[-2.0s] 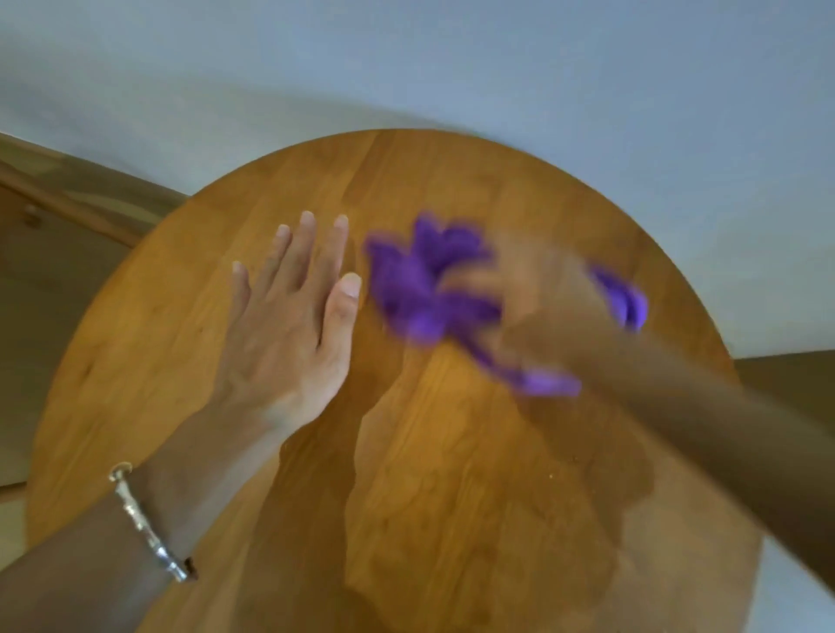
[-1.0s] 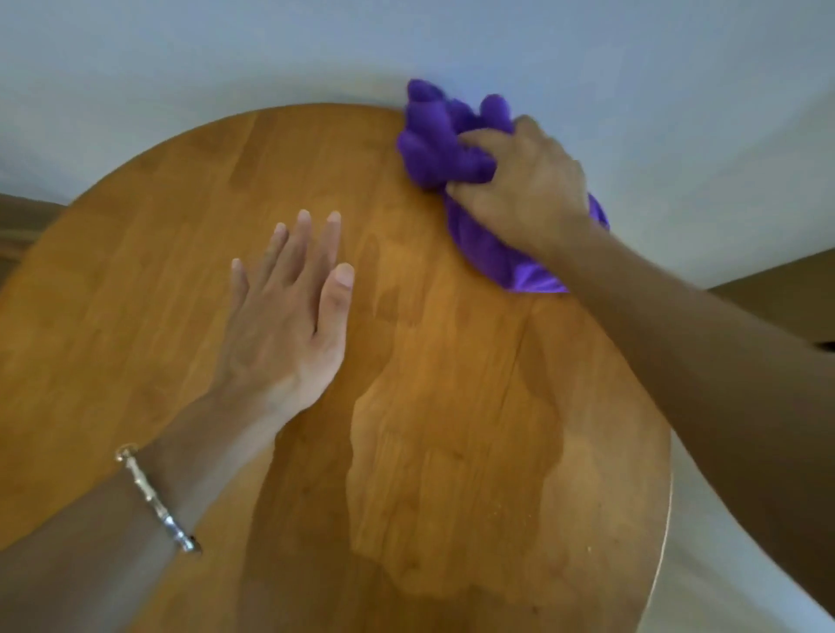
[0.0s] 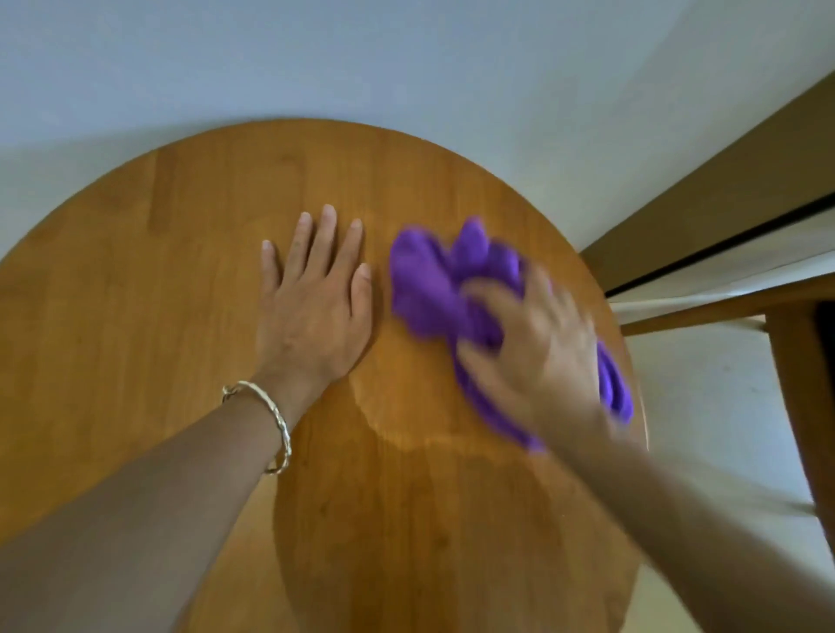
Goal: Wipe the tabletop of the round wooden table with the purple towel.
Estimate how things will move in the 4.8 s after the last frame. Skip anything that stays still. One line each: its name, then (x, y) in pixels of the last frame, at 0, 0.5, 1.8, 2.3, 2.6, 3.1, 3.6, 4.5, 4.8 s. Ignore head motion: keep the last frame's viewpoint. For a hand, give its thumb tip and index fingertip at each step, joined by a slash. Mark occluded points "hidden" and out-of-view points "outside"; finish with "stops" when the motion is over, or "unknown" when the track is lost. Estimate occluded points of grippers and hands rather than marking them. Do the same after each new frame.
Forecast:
purple towel: (476, 324) (448, 264) (543, 211) (530, 249) (528, 245) (534, 245) (669, 392) (638, 445) (396, 468)
left hand: (363, 263)/(351, 218) (363, 266)/(351, 216) (364, 265)/(352, 216) (406, 290)/(409, 237) (411, 301)/(422, 249) (410, 290)/(439, 247) (412, 291)/(449, 248) stops
right hand: (454, 332)/(459, 284) (433, 266)/(441, 226) (531, 212)/(550, 172) (509, 245)/(546, 222) (506, 238)/(547, 222) (514, 229)/(560, 228) (649, 375)/(703, 367) (619, 419)/(674, 425) (332, 443)/(377, 441)

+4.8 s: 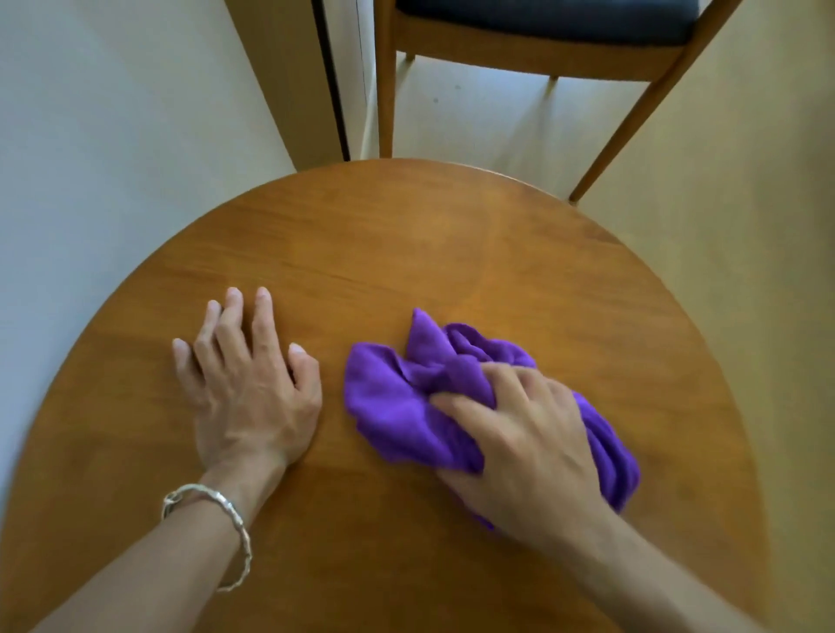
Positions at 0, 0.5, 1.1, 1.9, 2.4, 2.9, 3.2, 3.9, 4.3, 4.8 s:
purple towel: (459, 389) (443, 410) (464, 326) (539, 280) (536, 394) (628, 396) (614, 273) (689, 414) (727, 503) outside
left hand: (294, 346)/(258, 294) (295, 350)/(254, 296) (295, 351)/(254, 297) (379, 349)/(359, 279) (457, 362)/(444, 298) (455, 358)/(444, 296) (461, 359)/(448, 295) (460, 358)/(444, 295) (462, 358)/(447, 292) (515, 480)/(501, 390)
right hand: (425, 448)/(432, 404) (415, 422)/(425, 385) (438, 332)/(456, 291) (517, 279)/(546, 249) (511, 401)/(529, 370) (595, 384)/(610, 352) (577, 272)/(600, 243) (652, 403)/(663, 367) (682, 489)/(692, 442) outside/(602, 605)

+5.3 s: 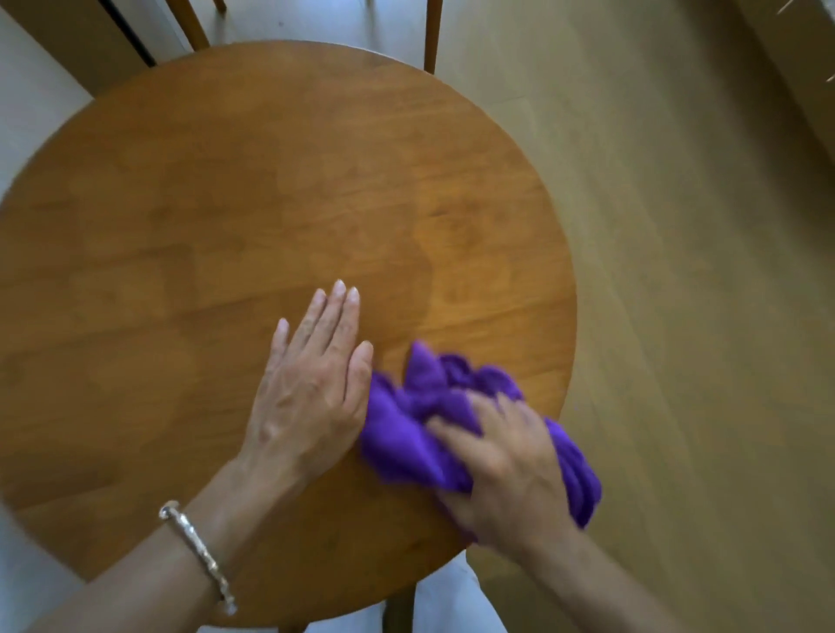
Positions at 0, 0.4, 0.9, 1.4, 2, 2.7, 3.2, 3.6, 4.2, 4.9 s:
purple towel: (450, 415) (419, 426) (311, 462) (287, 376) (185, 395) (307, 395) (331, 276) (338, 187) (256, 273) (153, 337)
left hand: (366, 348)/(347, 287) (321, 425)/(324, 356) (164, 485)/(159, 415) (7, 510)/(8, 436) (32, 375)/(35, 306) (167, 220)/(157, 172) (258, 155)/(242, 113) (218, 175)/(199, 137) (132, 188)/(111, 146) (43, 242)/(32, 196)
right hand: (428, 466)/(433, 420) (407, 437)/(424, 394) (306, 479)/(311, 437) (274, 383)/(290, 353) (169, 442)/(179, 406) (315, 436)/(288, 398) (332, 304)/(319, 274) (328, 194)/(334, 165) (264, 284)/(221, 270) (171, 384)/(133, 365)

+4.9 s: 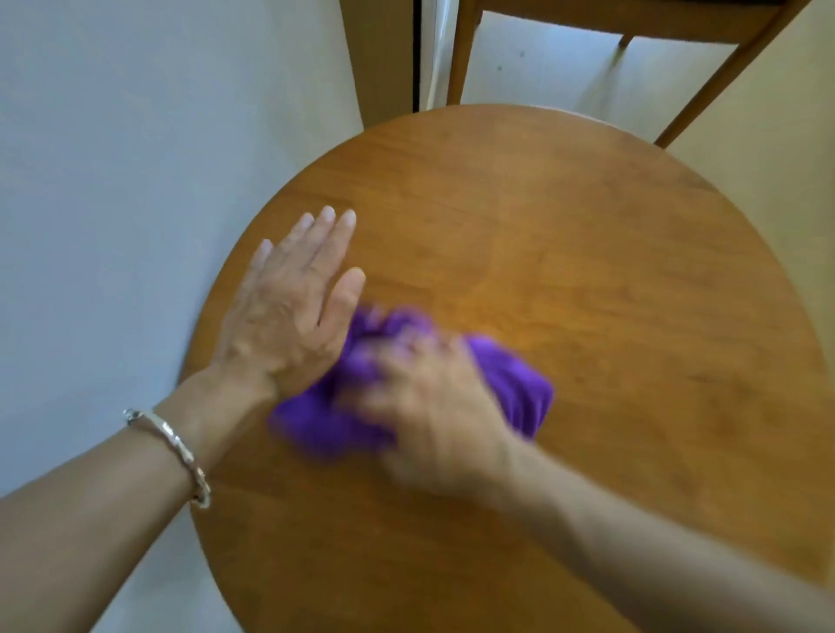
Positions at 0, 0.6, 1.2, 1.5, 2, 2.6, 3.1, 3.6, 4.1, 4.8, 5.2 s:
purple towel: (372, 372) (308, 361) (364, 242) (628, 252) (558, 189) (530, 254) (681, 327) (689, 261) (548, 286) (506, 477) (351, 526)
left hand: (356, 270)/(349, 208) (244, 255)/(240, 194) (299, 227)/(295, 171) (463, 265)/(453, 204) (466, 285)/(459, 231) (462, 287)/(450, 240) (460, 288)/(457, 233) (460, 291)/(457, 233) (462, 292)/(457, 231) (451, 389)/(456, 326) (263, 472)/(279, 470)
right hand: (372, 431)/(343, 390) (316, 400)/(290, 365) (364, 255)/(344, 213) (602, 256)/(606, 224) (550, 190)/(546, 153) (520, 254)/(514, 220) (657, 324)/(649, 290) (668, 257)/(670, 222) (545, 285)/(539, 243) (487, 494)/(487, 435) (292, 611)/(297, 564)

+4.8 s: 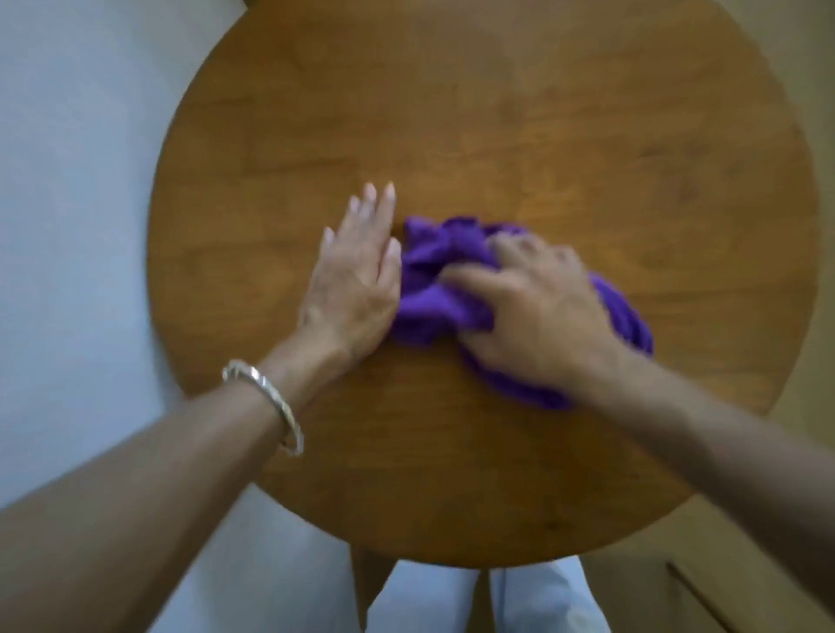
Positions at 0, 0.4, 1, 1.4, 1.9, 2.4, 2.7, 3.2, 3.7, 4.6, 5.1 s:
purple towel: (472, 307) (343, 395) (324, 422) (495, 298) (481, 494) (646, 414) (721, 311) (718, 185) (561, 14) (306, 110) (320, 143)
left hand: (395, 240)/(386, 181) (239, 365)/(257, 363) (236, 367)/(229, 298) (274, 386)/(267, 314) (353, 454)/(348, 378) (529, 367)/(522, 296) (520, 250)/(518, 193) (516, 263)/(516, 205) (514, 265)/(513, 204) (508, 255)/(505, 222) (406, 325)/(405, 265)
right hand: (455, 323)/(446, 278) (308, 475)/(301, 438) (302, 478)/(298, 441) (469, 302)/(483, 252) (469, 519)/(474, 460) (623, 413)/(641, 367) (693, 301)/(715, 266) (689, 175)/(716, 150) (533, 8)/outside (293, 130)/(296, 93) (321, 160)/(298, 113)

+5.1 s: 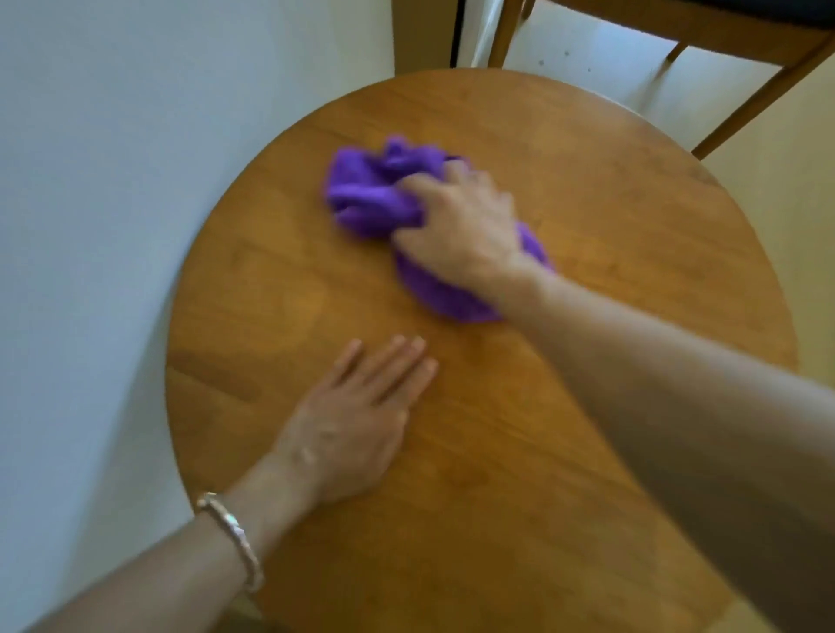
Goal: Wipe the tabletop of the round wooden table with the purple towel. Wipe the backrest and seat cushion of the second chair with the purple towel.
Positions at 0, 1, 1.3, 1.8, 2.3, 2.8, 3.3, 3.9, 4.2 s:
purple towel: (404, 215) hidden hidden hidden hidden hidden hidden outside outside

